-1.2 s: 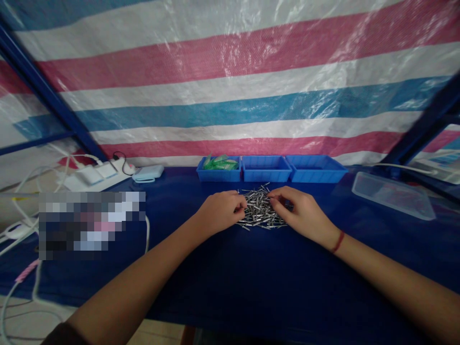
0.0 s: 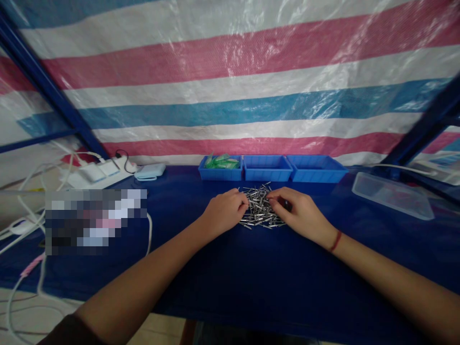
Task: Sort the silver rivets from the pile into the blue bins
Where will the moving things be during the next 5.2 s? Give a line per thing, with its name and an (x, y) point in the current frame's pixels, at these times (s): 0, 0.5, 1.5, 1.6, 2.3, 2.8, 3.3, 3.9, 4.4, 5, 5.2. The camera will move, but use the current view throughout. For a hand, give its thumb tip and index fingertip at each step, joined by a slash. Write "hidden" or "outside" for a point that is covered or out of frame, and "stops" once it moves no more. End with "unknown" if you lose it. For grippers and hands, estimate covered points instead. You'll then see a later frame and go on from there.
silver rivet: hidden hidden (267, 198) (267, 197) (269, 196) (267, 196) (268, 195) (270, 184) (285, 160) hidden hidden
left hand: (247, 205)/(247, 207) (246, 206)/(248, 209) (266, 203)/(266, 200) (267, 204)/(267, 200) (270, 205)/(271, 209) (270, 208)/(268, 211) (263, 200)/(261, 199) (262, 201)/(262, 190) (243, 201)/(250, 201) (251, 200)/(261, 192) (254, 200)/(258, 197)
right hand: (272, 201)/(266, 201) (271, 201)/(266, 201) (269, 201)/(266, 202) (270, 200)/(267, 200) (269, 202)/(266, 200) (270, 203)/(267, 203) (268, 203)/(266, 205) (276, 188)/(272, 189) (281, 167)/(283, 174) (275, 193)/(270, 196) (275, 194)/(270, 197)

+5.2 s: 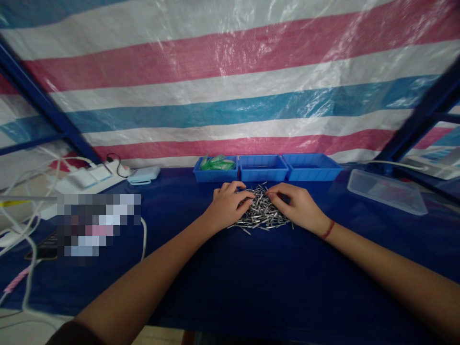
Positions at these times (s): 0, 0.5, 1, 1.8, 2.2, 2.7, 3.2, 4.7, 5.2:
silver rivet: hidden hidden hidden hidden hidden hidden (258, 197) (263, 201) (271, 155)
left hand: (250, 201)/(254, 198) (250, 204)/(252, 203) (247, 200)/(250, 200) (243, 209)/(245, 205) (245, 210)/(244, 211) (246, 209)/(245, 211) (252, 199)/(254, 200) (258, 200)/(262, 203) (245, 197)/(248, 195)
right hand: (271, 195)/(266, 198) (269, 197)/(264, 200) (270, 197)/(264, 202) (269, 198)/(264, 202) (268, 199)/(263, 203) (267, 199)/(262, 202) (266, 200)/(261, 200) (267, 207)/(272, 213) (269, 157)/(274, 165)

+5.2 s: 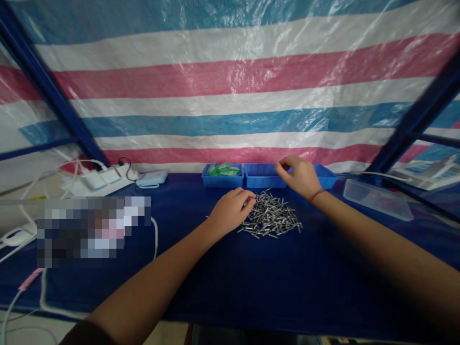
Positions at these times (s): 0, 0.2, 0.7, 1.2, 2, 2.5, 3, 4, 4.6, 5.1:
left hand: (253, 201)/(255, 199) (243, 202)/(251, 201) (250, 205)/(255, 200) (254, 201)/(254, 203) (265, 201)/(266, 192) (265, 199)/(268, 198) (261, 200)/(265, 200) (245, 211)/(249, 213) (259, 215)/(259, 216) (262, 215)/(258, 217)
right hand: (274, 165)/(279, 173) (270, 170)/(275, 176) (280, 190)/(278, 193) (271, 201)/(267, 200) (268, 206)/(261, 206) (271, 202)/(270, 203) (271, 205)/(269, 201) (277, 190)/(277, 184) (271, 204)/(267, 200) (270, 206)/(266, 203)

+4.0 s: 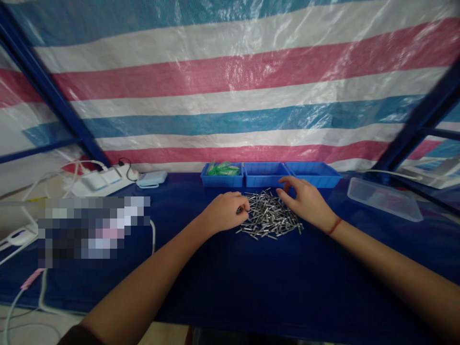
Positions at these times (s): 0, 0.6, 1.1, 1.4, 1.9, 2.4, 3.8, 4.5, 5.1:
silver rivet: hidden hidden hidden (263, 204) (269, 199) (269, 197) (268, 198) (268, 201) (274, 175)
left hand: (245, 212)/(248, 213) (258, 215)/(259, 216) (261, 215)/(258, 218) (260, 207)/(261, 209) (268, 202)/(268, 201) (268, 200)/(268, 200) (265, 203)/(266, 200) (263, 202)/(268, 201) (240, 202)/(247, 202)
right hand: (278, 189)/(277, 183) (270, 205)/(266, 200) (270, 206)/(266, 203) (267, 208)/(265, 207) (266, 209)/(262, 212) (266, 207)/(260, 209) (270, 203)/(269, 199) (274, 203)/(273, 204) (278, 177)/(277, 175)

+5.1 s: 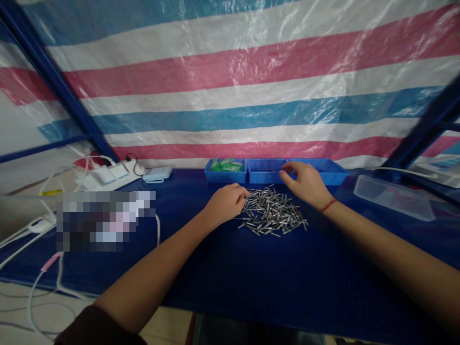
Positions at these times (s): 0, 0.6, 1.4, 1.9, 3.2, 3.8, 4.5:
silver rivet: hidden hidden (248, 188) (271, 193) (276, 157) hidden hidden
left hand: (242, 198)/(249, 197) (255, 201)/(253, 204) (253, 190)/(254, 193) (270, 199)/(270, 198) (248, 187)/(252, 184) (239, 196)/(247, 200) (253, 204)/(254, 205)
right hand: (281, 173)/(280, 171) (284, 191)/(279, 191) (279, 194)/(275, 193) (275, 197)/(273, 197) (281, 162)/(278, 166) (281, 188)/(276, 187) (276, 195)/(270, 194)

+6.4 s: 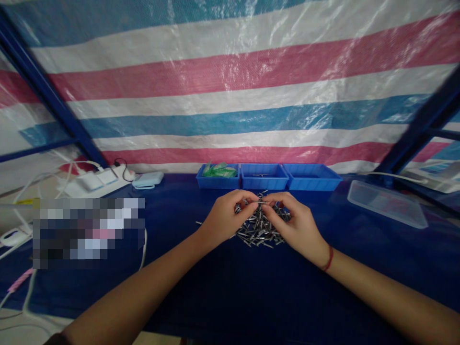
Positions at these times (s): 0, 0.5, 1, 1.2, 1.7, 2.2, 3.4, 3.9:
silver rivet: hidden hidden hidden hidden (239, 210) (260, 200) (262, 201) (269, 196)
left hand: (256, 205)/(258, 202) (255, 204)/(257, 197) (231, 210)/(235, 210) (231, 222)/(230, 223) (237, 210)/(234, 214) (259, 204)/(259, 207) (258, 207)/(258, 204) (257, 202)/(255, 199)
right hand: (265, 208)/(263, 203) (265, 200)/(270, 209) (268, 167)/(272, 175) (274, 186)/(276, 194) (268, 203)/(267, 209) (262, 206)/(259, 211) (265, 204)/(259, 206) (272, 196)/(271, 208)

